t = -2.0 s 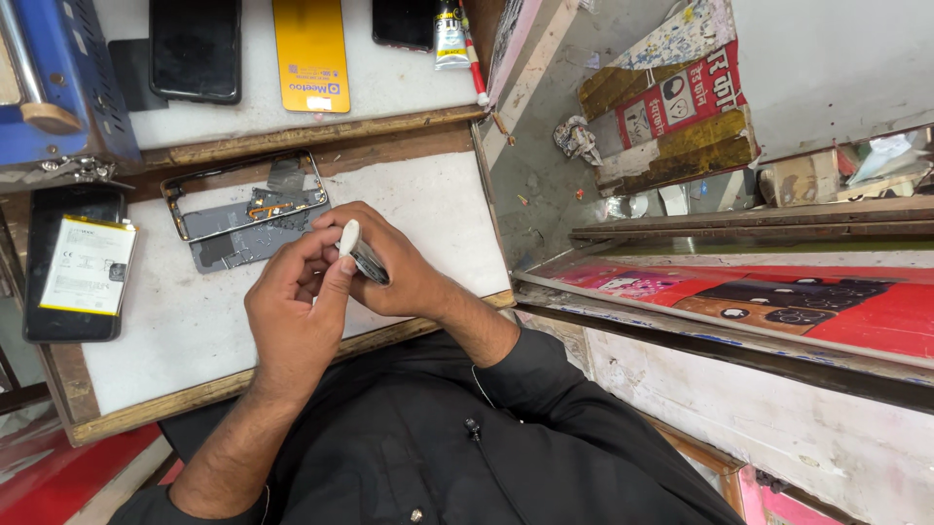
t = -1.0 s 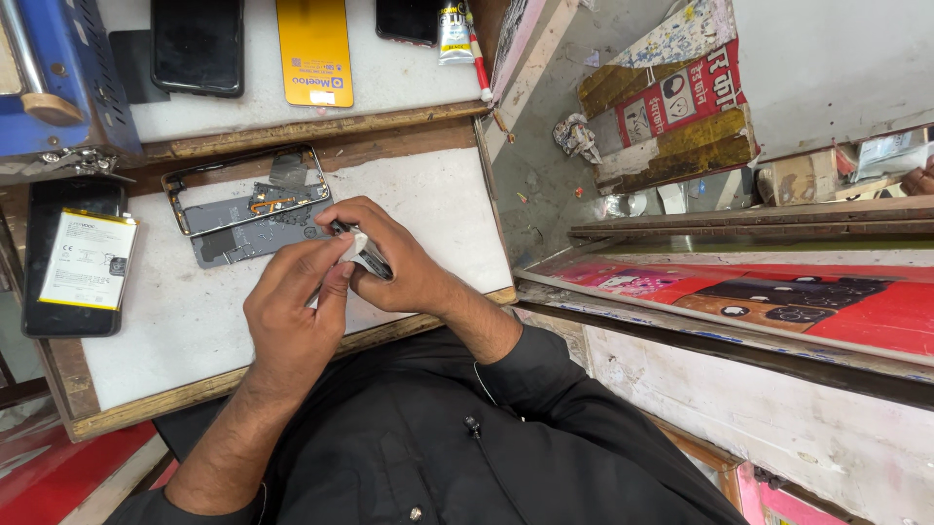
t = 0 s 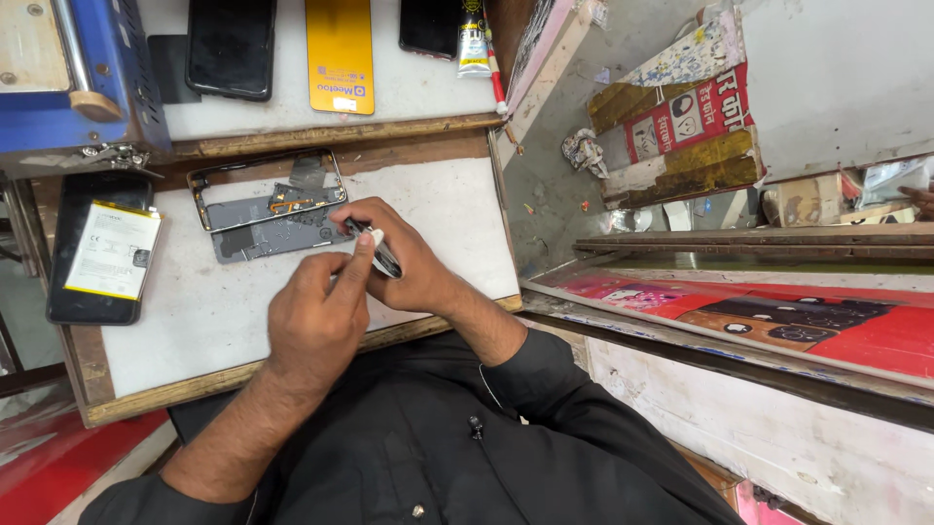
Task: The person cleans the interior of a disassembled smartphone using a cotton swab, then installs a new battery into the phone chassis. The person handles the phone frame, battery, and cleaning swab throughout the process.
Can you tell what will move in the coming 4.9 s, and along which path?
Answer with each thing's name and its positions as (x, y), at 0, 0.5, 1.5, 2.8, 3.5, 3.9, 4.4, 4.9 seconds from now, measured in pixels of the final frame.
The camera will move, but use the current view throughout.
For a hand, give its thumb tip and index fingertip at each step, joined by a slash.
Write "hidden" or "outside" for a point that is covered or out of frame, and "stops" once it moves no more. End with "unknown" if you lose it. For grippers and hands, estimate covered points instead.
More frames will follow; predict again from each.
white cleaning toothbrush: (360, 248) (383, 276) hidden (193, 279) (193, 279) (157, 259) (161, 252) (169, 237)
phone chassis with circuit board: (379, 254) (393, 232) (402, 335) (339, 218) (365, 214) (377, 226) (378, 237) (385, 232)
left hand: (350, 271)/(367, 237) (368, 280)/(382, 251) (185, 286)/(175, 271) (328, 305)/(335, 280) (251, 312)/(220, 281) (179, 307)/(151, 288) (273, 67)/(212, 0) (319, 39)/outside
right hand: (357, 271)/(338, 219) (367, 267)/(349, 212) outside/(436, 486) (388, 254)/(354, 242) (419, 247)/(417, 207) (425, 255)/(426, 218) (434, 257)/(432, 219) (431, 253)/(433, 215)

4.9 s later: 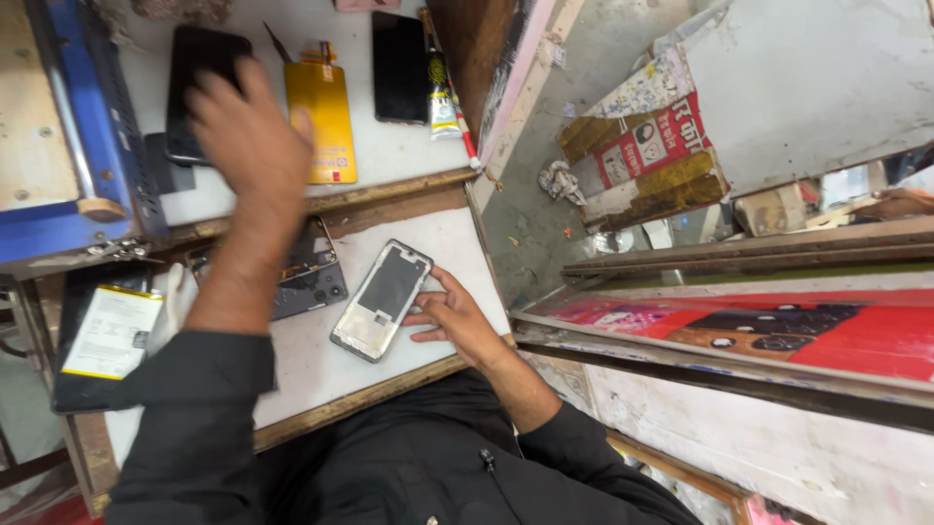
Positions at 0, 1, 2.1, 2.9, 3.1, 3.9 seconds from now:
phone chassis with circuit board: (381, 300) (390, 300) (379, 313) (379, 313) (379, 313) (403, 299)
yellow-backed replacement screen: (323, 122) (323, 147) (322, 296) (285, 377) (254, 397) (301, 358)
left hand: (306, 121)/(244, 67) (347, 195)/(303, 119) (321, 388)/(218, 350) (337, 389)/(265, 344) (321, 401)/(266, 349) (299, 388)/(309, 328)
right hand: (424, 303)/(423, 265) (441, 299)/(432, 269) (383, 273)/(366, 263) (349, 336)/(317, 328) (369, 347)/(336, 326) (439, 302)/(437, 249)

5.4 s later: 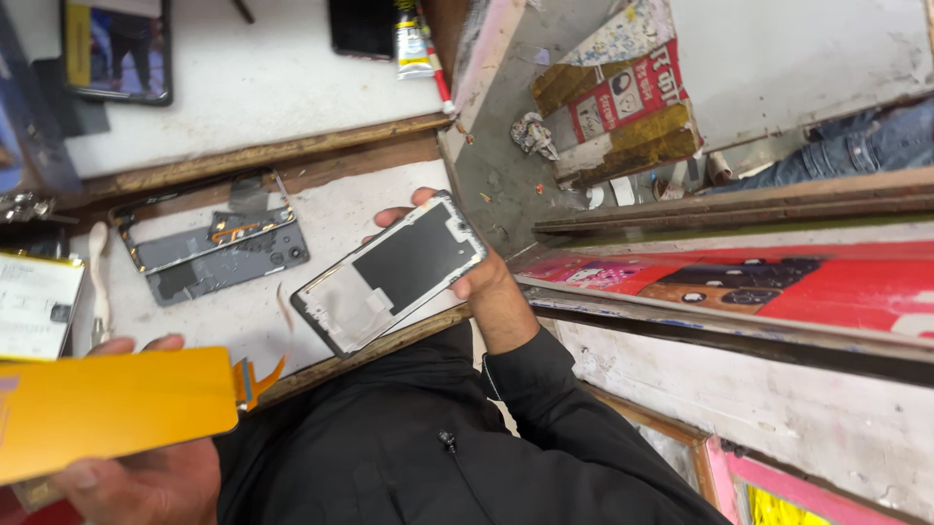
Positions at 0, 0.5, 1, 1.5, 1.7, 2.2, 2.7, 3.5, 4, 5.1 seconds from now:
phone chassis with circuit board: (388, 274) (402, 257) (396, 251) (395, 247) (379, 258) (402, 269) (396, 272) (349, 272) (380, 256) (381, 261)
yellow-backed replacement screen: (102, 413) (136, 457) (194, 455) (245, 415) (310, 335) (368, 278) (369, 276) hidden hidden hidden
left hand: (111, 427)/(59, 360) (222, 440)/(156, 375) (275, 459)/(170, 382) (295, 412)/(208, 339) (343, 363)/(259, 307) (376, 329)/(338, 260) (380, 330)/(341, 260) (313, 281)/(352, 263) (324, 312)/(339, 289) (337, 272)/(347, 241)
right hand: (460, 291)/(415, 194) (452, 285)/(415, 185) (439, 298)/(400, 198) (428, 305)/(390, 210) (416, 314)/(374, 217) (410, 326)/(358, 227) (406, 326)/(354, 226) (388, 224)/(367, 211) (421, 200)/(385, 188) (412, 202)/(351, 187)

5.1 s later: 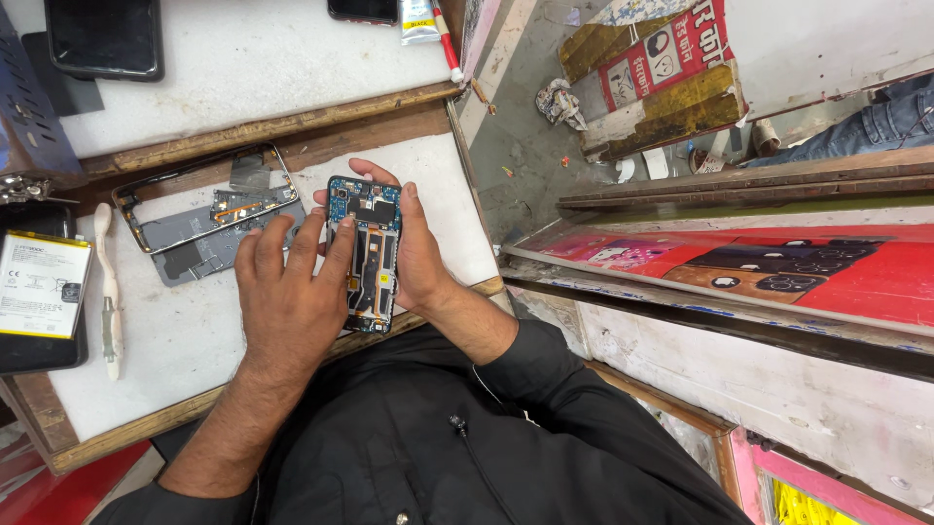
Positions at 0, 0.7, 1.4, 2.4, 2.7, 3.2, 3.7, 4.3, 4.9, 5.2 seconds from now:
phone chassis with circuit board: (362, 254) (383, 242) (381, 233) (361, 230) (361, 231) (372, 221) (370, 221) (364, 228) (351, 236) (349, 237)
white and yellow phone battery: (41, 284) (41, 284) (29, 290) (47, 300) (206, 304) (358, 237) (359, 232) (355, 245) (343, 252) (341, 254)
left hand: (337, 254)/(346, 222) (280, 263)/(258, 228) (100, 346)/(76, 334) (73, 332)/(39, 304) (212, 320)/(205, 275) (353, 258)/(355, 224) (370, 256)/(368, 220) (345, 275)/(344, 240) (324, 265)/(304, 229) (322, 266)/(306, 232)
right hand: (416, 180)/(352, 163) (415, 182)/(381, 158) (407, 186)/(376, 167) (381, 248)/(385, 156) (384, 251)/(387, 154) (391, 249)/(391, 154) (390, 253)/(384, 157) (387, 215)/(371, 174) (381, 229)/(379, 185) (377, 228)/(373, 183)

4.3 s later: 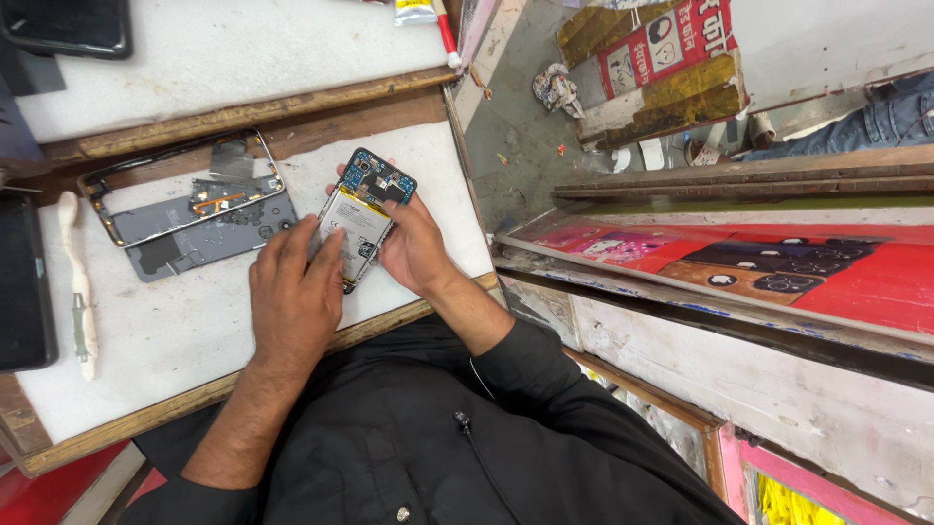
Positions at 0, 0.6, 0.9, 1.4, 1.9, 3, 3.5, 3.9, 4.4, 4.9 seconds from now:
phone chassis with circuit board: (360, 219) (345, 227) (342, 227) (339, 227) (337, 221) (346, 222) stops
white and yellow phone battery: (350, 236) (337, 243) (334, 246) (332, 243) (331, 236) hidden (345, 235) stops
working smartphone in black case: (69, 20) (69, 20) (69, 20) outside outside (328, 317) (198, 371) (229, 338) (203, 345) (189, 371)
left hand: (339, 268)/(339, 231) (317, 256)/(296, 218) (315, 258)/(299, 222) (133, 7)/outside outside (305, 325)/(271, 259) (154, 398)/(198, 339) (210, 343)/(231, 302) (180, 342)/(204, 305) (172, 365)/(188, 309)
right hand: (385, 205)/(368, 161) (378, 220)/(375, 173) (374, 219)/(370, 170) (369, 210)/(362, 166) (366, 199)/(357, 158) (388, 280)/(322, 273) (271, 318)/(222, 340) (309, 279)/(256, 303) (284, 315)/(244, 297) (266, 326)/(234, 292)

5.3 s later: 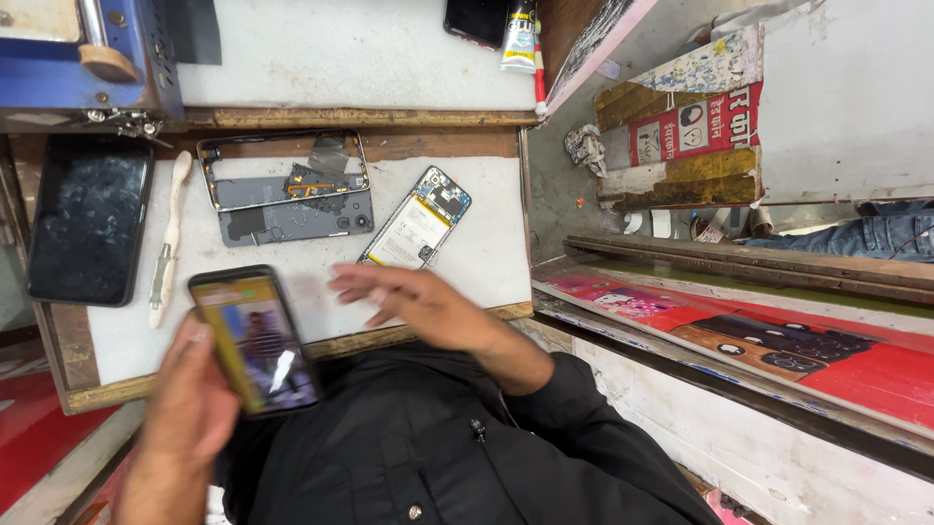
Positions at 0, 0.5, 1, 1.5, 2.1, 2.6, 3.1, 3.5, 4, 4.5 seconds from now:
phone chassis with circuit board: (416, 226) (416, 226) (416, 226) (416, 226) (423, 223) (432, 227) (408, 247) (394, 257) stops
white and yellow phone battery: (409, 238) (409, 238) (409, 238) (409, 238) (410, 234) (419, 238) (390, 260) (378, 269) stops
working smartphone in black case: (255, 341) (204, 317) outside hidden hidden hidden hidden hidden hidden hidden
left hand: (195, 326)/(224, 293) (118, 299)/(230, 250) outside (389, 276)/(378, 250) (424, 267)/(407, 230) (420, 270)/(395, 210) (377, 265)/(378, 247) (368, 273)/(365, 255) (367, 273)/(366, 261) (368, 282)/(366, 274)
right hand: (381, 295)/(348, 264) (527, 223)/(516, 202) (494, 231)/(483, 218) (481, 227)/(489, 190) (421, 234)/(463, 169) (430, 235)/(478, 168) (464, 232)/(475, 184) (439, 241)/(421, 221) (419, 261)/(402, 245) (418, 260)/(404, 246)

